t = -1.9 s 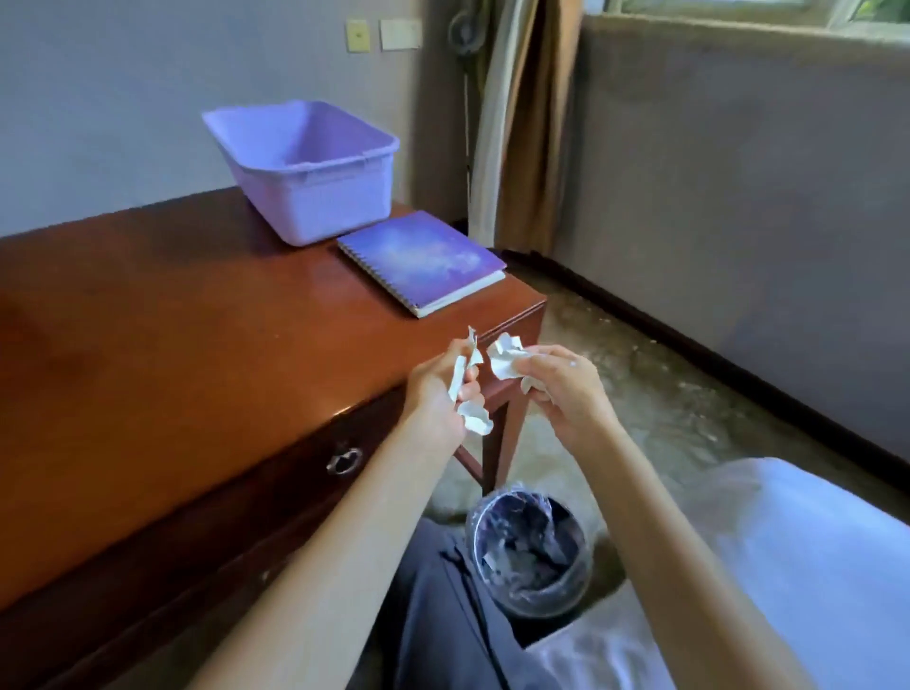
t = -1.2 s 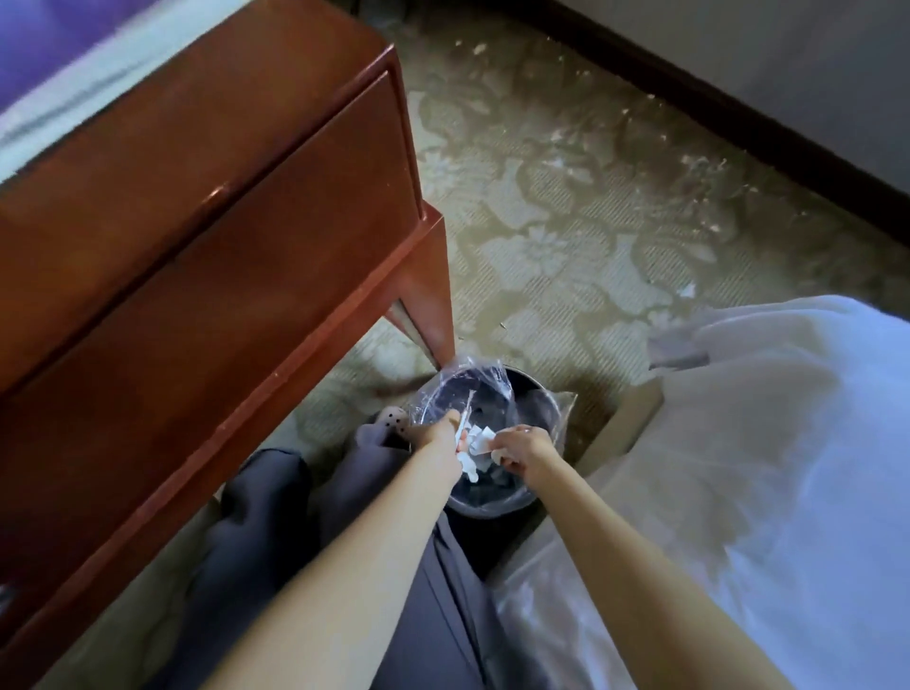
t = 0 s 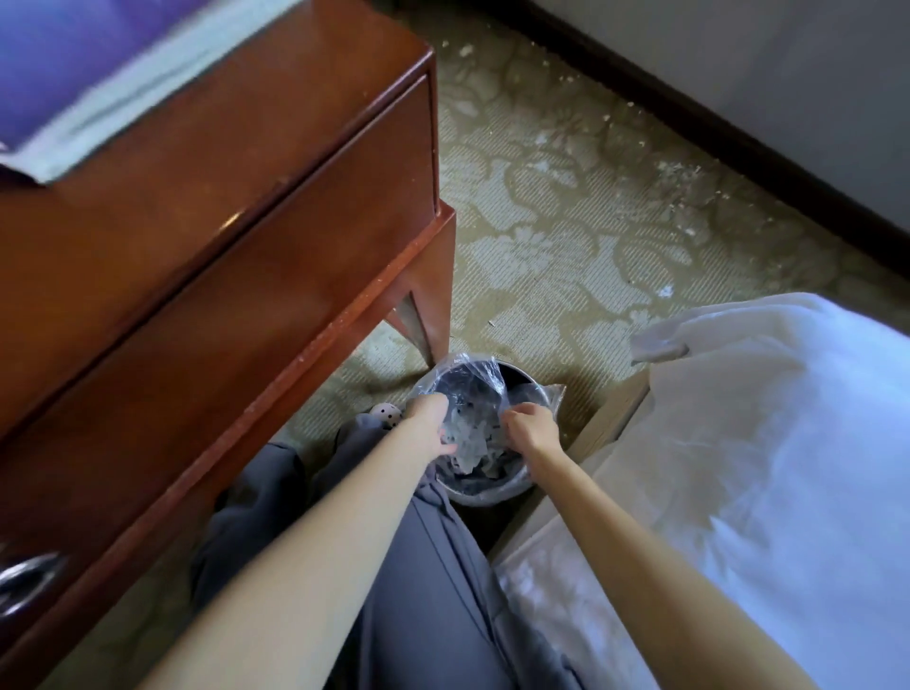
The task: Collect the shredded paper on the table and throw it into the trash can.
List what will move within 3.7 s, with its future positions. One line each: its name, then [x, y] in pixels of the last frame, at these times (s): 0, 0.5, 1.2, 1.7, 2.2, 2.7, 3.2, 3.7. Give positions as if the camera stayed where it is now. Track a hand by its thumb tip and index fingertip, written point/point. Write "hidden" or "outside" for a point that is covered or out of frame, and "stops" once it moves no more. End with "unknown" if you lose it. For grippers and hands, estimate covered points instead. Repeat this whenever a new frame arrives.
left hand: [445, 402]/[440, 400] [37, 476]/[58, 487] unknown
right hand: [505, 415]/[494, 420] [297, 419]/[223, 414] unknown

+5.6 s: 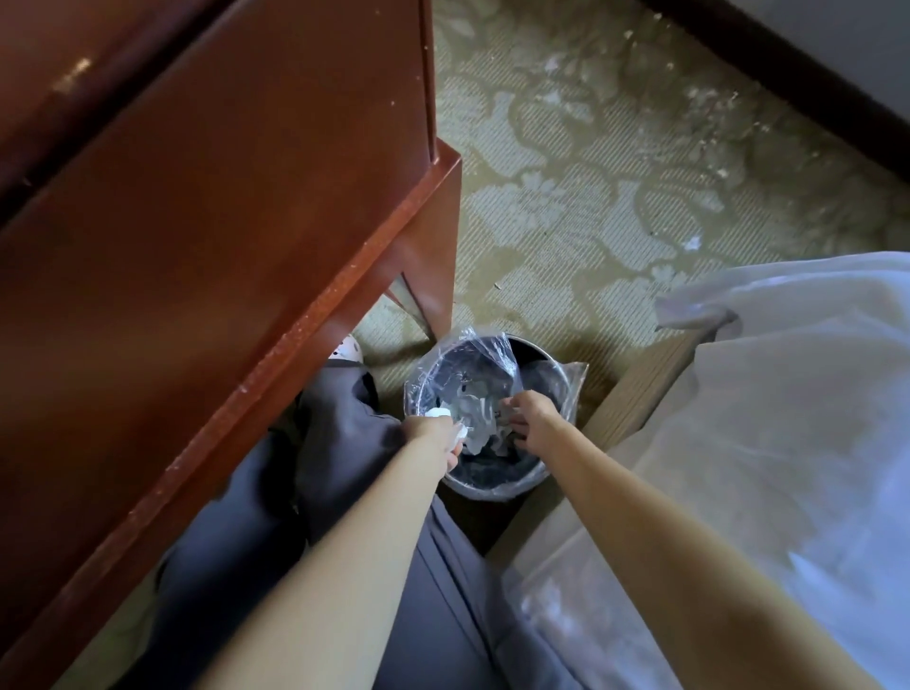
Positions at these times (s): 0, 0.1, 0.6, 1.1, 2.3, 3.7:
left hand: [445, 424]/[447, 428] [446, 429]/[456, 426] [441, 415]/[442, 409] [68, 596]/[109, 626] unknown
right hand: [512, 407]/[496, 408] [519, 411]/[506, 411] [513, 410]/[500, 411] [367, 468]/[309, 448] unknown

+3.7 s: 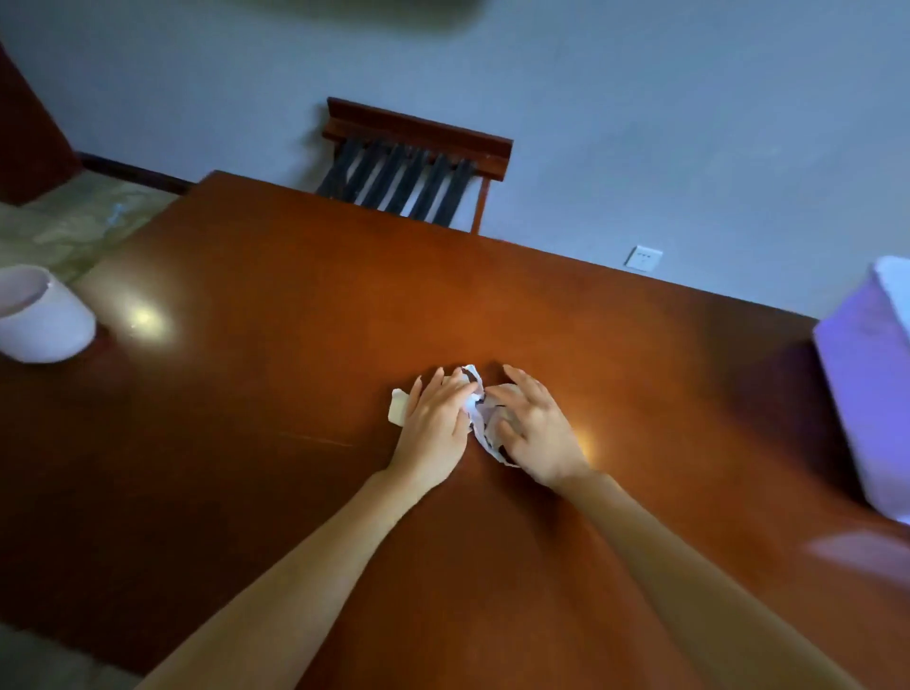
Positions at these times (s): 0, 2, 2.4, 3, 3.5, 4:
bunch of white paper scraps: [434, 396] [722, 592] [836, 657] outside outside outside
bunch of white paper scraps: [493, 423] [873, 685] [826, 645] outside outside outside
left hand: [456, 398]/[477, 372] [730, 557]/[707, 547] unknown
right hand: [503, 414]/[485, 394] [852, 633]/[869, 628] [809, 601]/[789, 588] outside outside outside

